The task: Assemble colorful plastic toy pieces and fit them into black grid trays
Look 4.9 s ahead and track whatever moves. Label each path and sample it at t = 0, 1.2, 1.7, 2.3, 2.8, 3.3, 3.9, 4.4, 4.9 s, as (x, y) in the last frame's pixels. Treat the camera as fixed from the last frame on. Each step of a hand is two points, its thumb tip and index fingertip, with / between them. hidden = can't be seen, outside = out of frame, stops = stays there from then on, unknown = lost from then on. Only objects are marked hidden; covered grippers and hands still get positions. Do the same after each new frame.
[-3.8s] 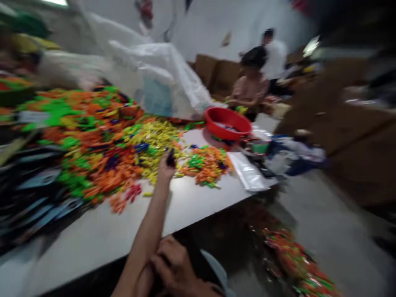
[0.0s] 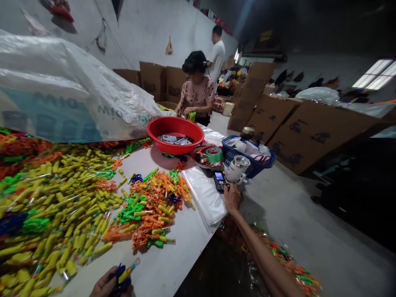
bunch of blue plastic toy pieces: hidden hidden (125, 269) outside outside hidden hidden hidden hidden
black keypad mobile phone: (220, 181) (191, 252) stops

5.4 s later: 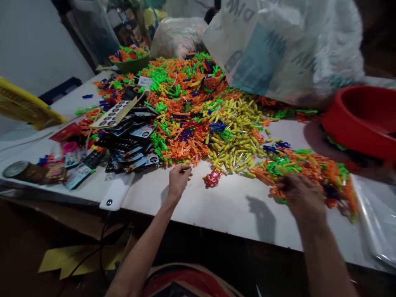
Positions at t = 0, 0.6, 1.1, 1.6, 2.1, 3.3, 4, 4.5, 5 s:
bunch of red plastic toy pieces: (213, 178) (222, 175) (230, 193) (237, 191) (238, 193) (264, 181) stops
bunch of orange plastic toy pieces: (180, 170) (180, 170) (180, 170) (180, 170) (180, 170) (180, 170) (180, 170) (185, 167) (223, 187)
yellow plastic toy tube: hidden hidden hidden hidden hidden hidden (243, 186) (225, 184) (235, 186)
left hand: (195, 169)/(194, 168) (223, 175)/(221, 175) (233, 190)/(232, 187) (238, 189)/(239, 184) (237, 189)/(238, 185) (233, 190)/(235, 180) (214, 178)/(223, 173) (187, 174)/(183, 171) (231, 190)/(227, 191)
right hand: (286, 174)/(286, 177) (244, 172)/(242, 174) (240, 187)/(240, 193) (250, 184)/(247, 188) (249, 185)/(247, 190) (269, 172)/(268, 172) (248, 183)/(250, 183) (225, 183)/(230, 185) (239, 183)/(238, 187)

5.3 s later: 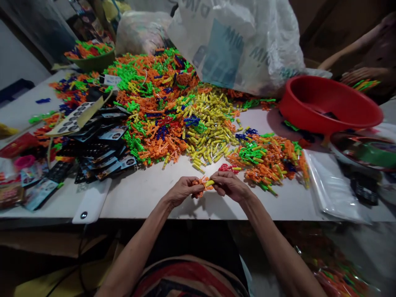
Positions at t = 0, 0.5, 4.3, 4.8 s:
bunch of orange plastic toy pieces: (203, 186) (218, 173) hidden hidden
yellow plastic toy tube: (210, 183) (229, 174) hidden hidden
left hand: (205, 187)/(204, 189) (206, 178)/(208, 173) (173, 156)/(171, 156) (178, 155)/(177, 157)
right hand: (211, 178)/(213, 183) (238, 166)/(236, 170) (214, 160)/(213, 158) (198, 166)/(198, 168)

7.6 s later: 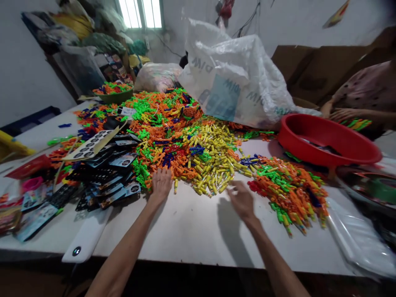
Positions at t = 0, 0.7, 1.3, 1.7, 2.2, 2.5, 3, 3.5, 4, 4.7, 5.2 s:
bunch of orange plastic toy pieces: hidden (196, 199) (204, 207) (206, 207) hidden hidden hidden hidden hidden hidden hidden
bunch of orange plastic toy pieces: hidden hidden hidden hidden hidden (186, 177) (193, 200) (204, 206) (207, 208) (209, 209) hidden
yellow plastic toy tube: hidden hidden hidden hidden hidden hidden hidden hidden (235, 208) (237, 211) (264, 203)
left hand: (171, 180)/(172, 174) (198, 199)/(197, 199) (204, 205)/(204, 204) (209, 206)/(207, 206) (187, 178)/(191, 172) (193, 181)/(190, 176) (196, 196)/(192, 195) (206, 203)/(199, 202) (210, 206)/(202, 205) (214, 206)/(208, 206) (180, 182)/(179, 170)
right hand: (229, 189)/(229, 185) (208, 197)/(205, 200) (214, 202)/(212, 207) (216, 204)/(216, 209) unknown

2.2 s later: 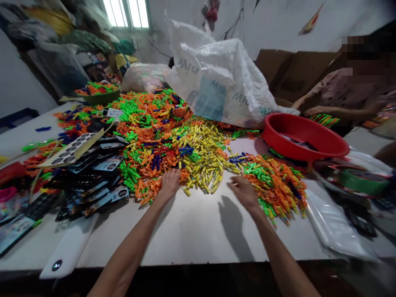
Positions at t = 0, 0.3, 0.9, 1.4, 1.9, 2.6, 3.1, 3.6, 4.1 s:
bunch of orange plastic toy pieces: hidden (175, 180) (182, 202) (192, 207) (196, 209) (198, 209) hidden hidden hidden
yellow plastic toy tube: hidden hidden hidden hidden (219, 208) (220, 210) (247, 201) (224, 198) (225, 201)
left hand: (177, 180)/(181, 173) (182, 183)/(179, 178) (185, 198)/(181, 197) (194, 204)/(188, 204) (198, 207)/(190, 206) (202, 207)/(197, 207) (170, 184)/(168, 172) (181, 200)/(182, 189) (186, 182)/(167, 160)

